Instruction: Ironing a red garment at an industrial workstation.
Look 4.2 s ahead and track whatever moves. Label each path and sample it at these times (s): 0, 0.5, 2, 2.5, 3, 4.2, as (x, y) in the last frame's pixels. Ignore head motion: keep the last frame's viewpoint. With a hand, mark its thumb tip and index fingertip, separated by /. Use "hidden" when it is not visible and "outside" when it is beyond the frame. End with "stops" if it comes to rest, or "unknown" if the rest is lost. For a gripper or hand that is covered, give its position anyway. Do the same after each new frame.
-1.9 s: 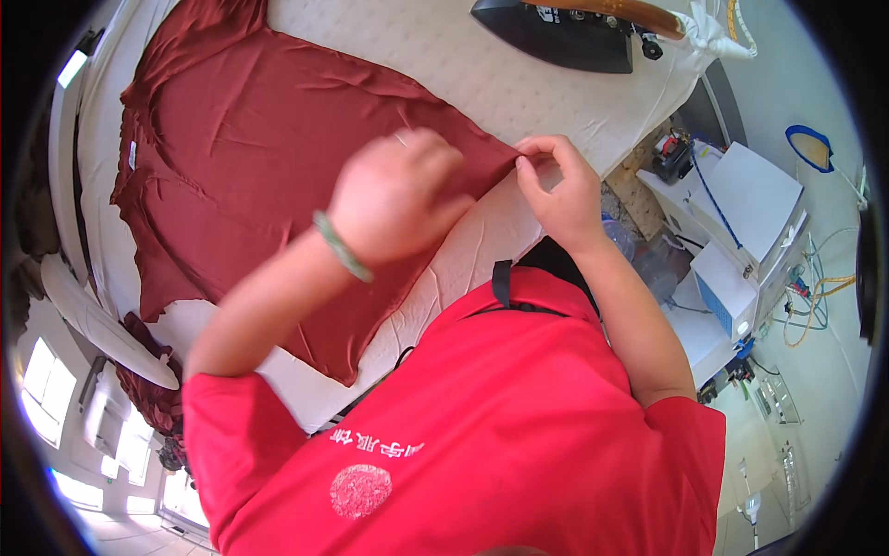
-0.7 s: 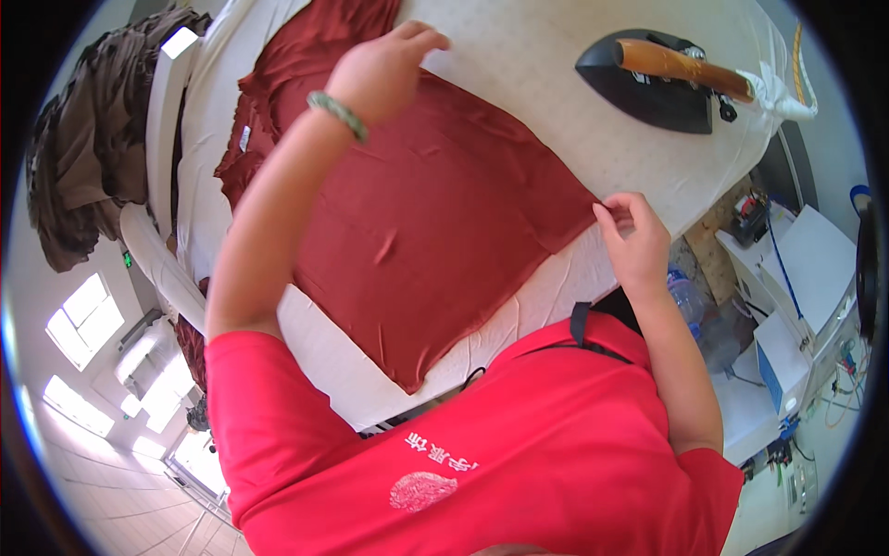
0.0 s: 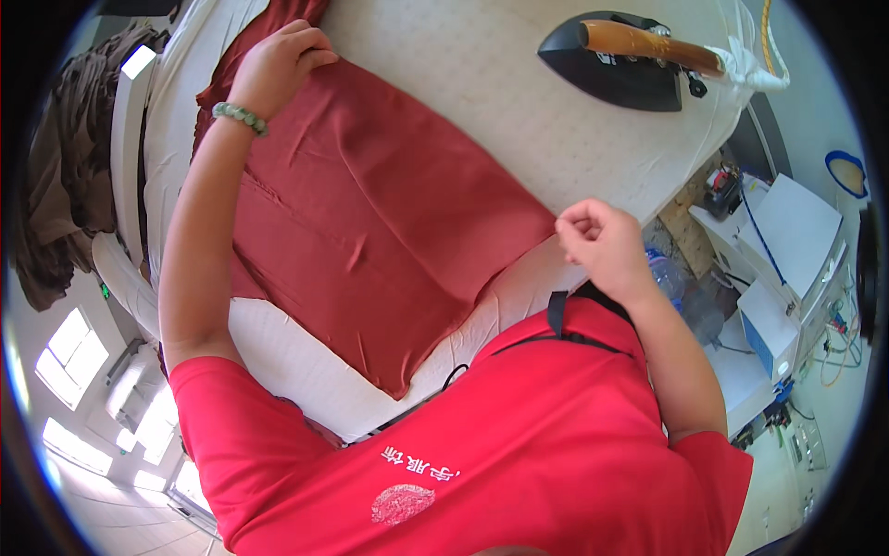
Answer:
dark red short-sleeved shirt: (354, 215) (367, 209) (346, 197) (372, 202) (375, 199) (354, 197)
black steam iron with wooden handle: (621, 60) (621, 60) (614, 70) (550, 173) (499, 124) (488, 77)
left hand: (331, 53)/(324, 51) (353, 38)/(341, 37) (519, 146)/(462, 93) (347, 44)/(348, 35) (352, 28)/(347, 26) (597, 217)/(559, 159)
right hand: (554, 235)/(555, 235) (578, 195)/(583, 200) (628, 54)/(638, 13) (556, 196)/(588, 133) (502, 132)/(546, 86) (496, 31)/(524, 16)

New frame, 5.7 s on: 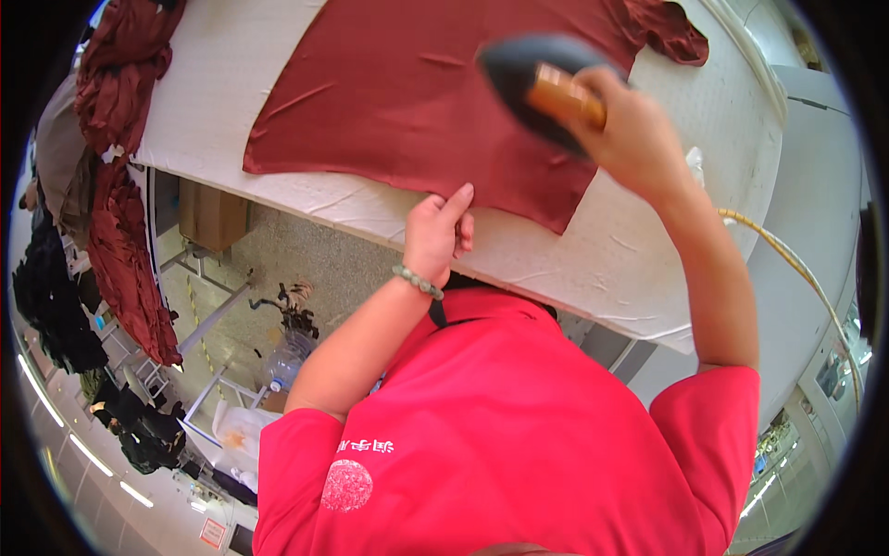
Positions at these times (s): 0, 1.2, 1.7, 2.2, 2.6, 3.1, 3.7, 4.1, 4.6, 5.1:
dark red short-sleeved shirt: (451, 69) (407, 20) (427, 37) (423, 75) (408, 78) (396, 70) (396, 38) (403, 29) (407, 49) (361, 67)
black steam iron with wooden handle: (549, 90) (658, 162) stops
left hand: (466, 187)/(465, 212) (281, 179)/(282, 181) (327, 67)/(334, 76) outside outside outside (339, 27)/outside (333, 60)/outside (335, 55)/outside (322, 110)/(332, 56)
right hand: (571, 101)/(586, 82) (465, 232)/(459, 237) (300, 173)/(295, 173) (339, 180)/(329, 185) (329, 177)/(318, 188) (319, 188)/(315, 202) (369, 50)/(372, 15) (377, 17)/outside (380, 49)/(386, 20) (336, 158)/(338, 125)

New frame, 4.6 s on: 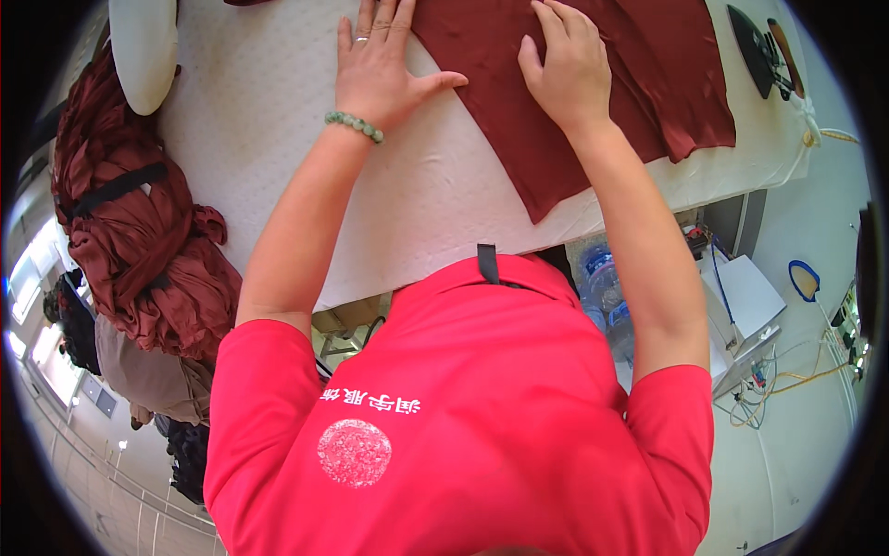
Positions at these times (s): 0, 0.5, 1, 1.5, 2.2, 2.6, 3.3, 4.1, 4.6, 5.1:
dark red short-sleeved shirt: (615, 56) (608, 98) (622, 94) (622, 94) (622, 94) (622, 94) (571, 46) (551, 10) (581, 66) (581, 66)
black steam iron with wooden handle: (760, 51) (760, 51) (760, 51) (760, 51) (746, 35) (754, 54) (536, 210) (410, 52) (601, 271) (560, 193)
left hand: (462, 78)/outside (500, 143)/(483, 82) (537, 204)/(505, 104) unknown
right hand: (521, 52)/(513, 18) (551, 181)/(545, 151) (576, 141)/(568, 105) (591, 193)/(584, 168) unknown

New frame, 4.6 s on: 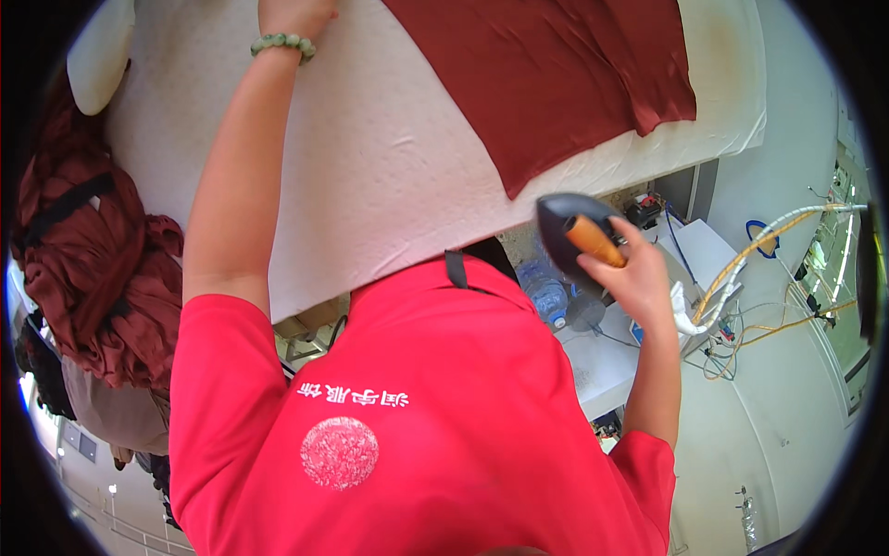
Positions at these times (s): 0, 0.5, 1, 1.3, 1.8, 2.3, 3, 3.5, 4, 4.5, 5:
dark red short-sleeved shirt: (556, 49) (556, 49) (570, 29) (564, 55) (560, 41) (560, 49) (561, 45) (566, 19) outside (603, 11) (636, 88)
black steam iron with wooden handle: (583, 243) (545, 172) (590, 162) (597, 15) (557, 194) (601, 177) outside (726, 41) (687, 7) outside (730, 28)
left hand: outside (413, 156)/(404, 146) (510, 198)/(508, 211) (489, 217)/(488, 226) (468, 205)/(456, 209) (471, 201)/(458, 205) (526, 273)/(521, 273) (427, 51)/(389, 24) outside outside (723, 180)/(719, 157)
right hand: (583, 255)/(612, 223) (554, 197)/(565, 141) (591, 131)/(574, 86) (570, 13)/outside (577, 206)/(559, 156) (620, 180)/(617, 136) outside (725, 36)/(731, 43) (692, 29)/(687, 3) outside outside

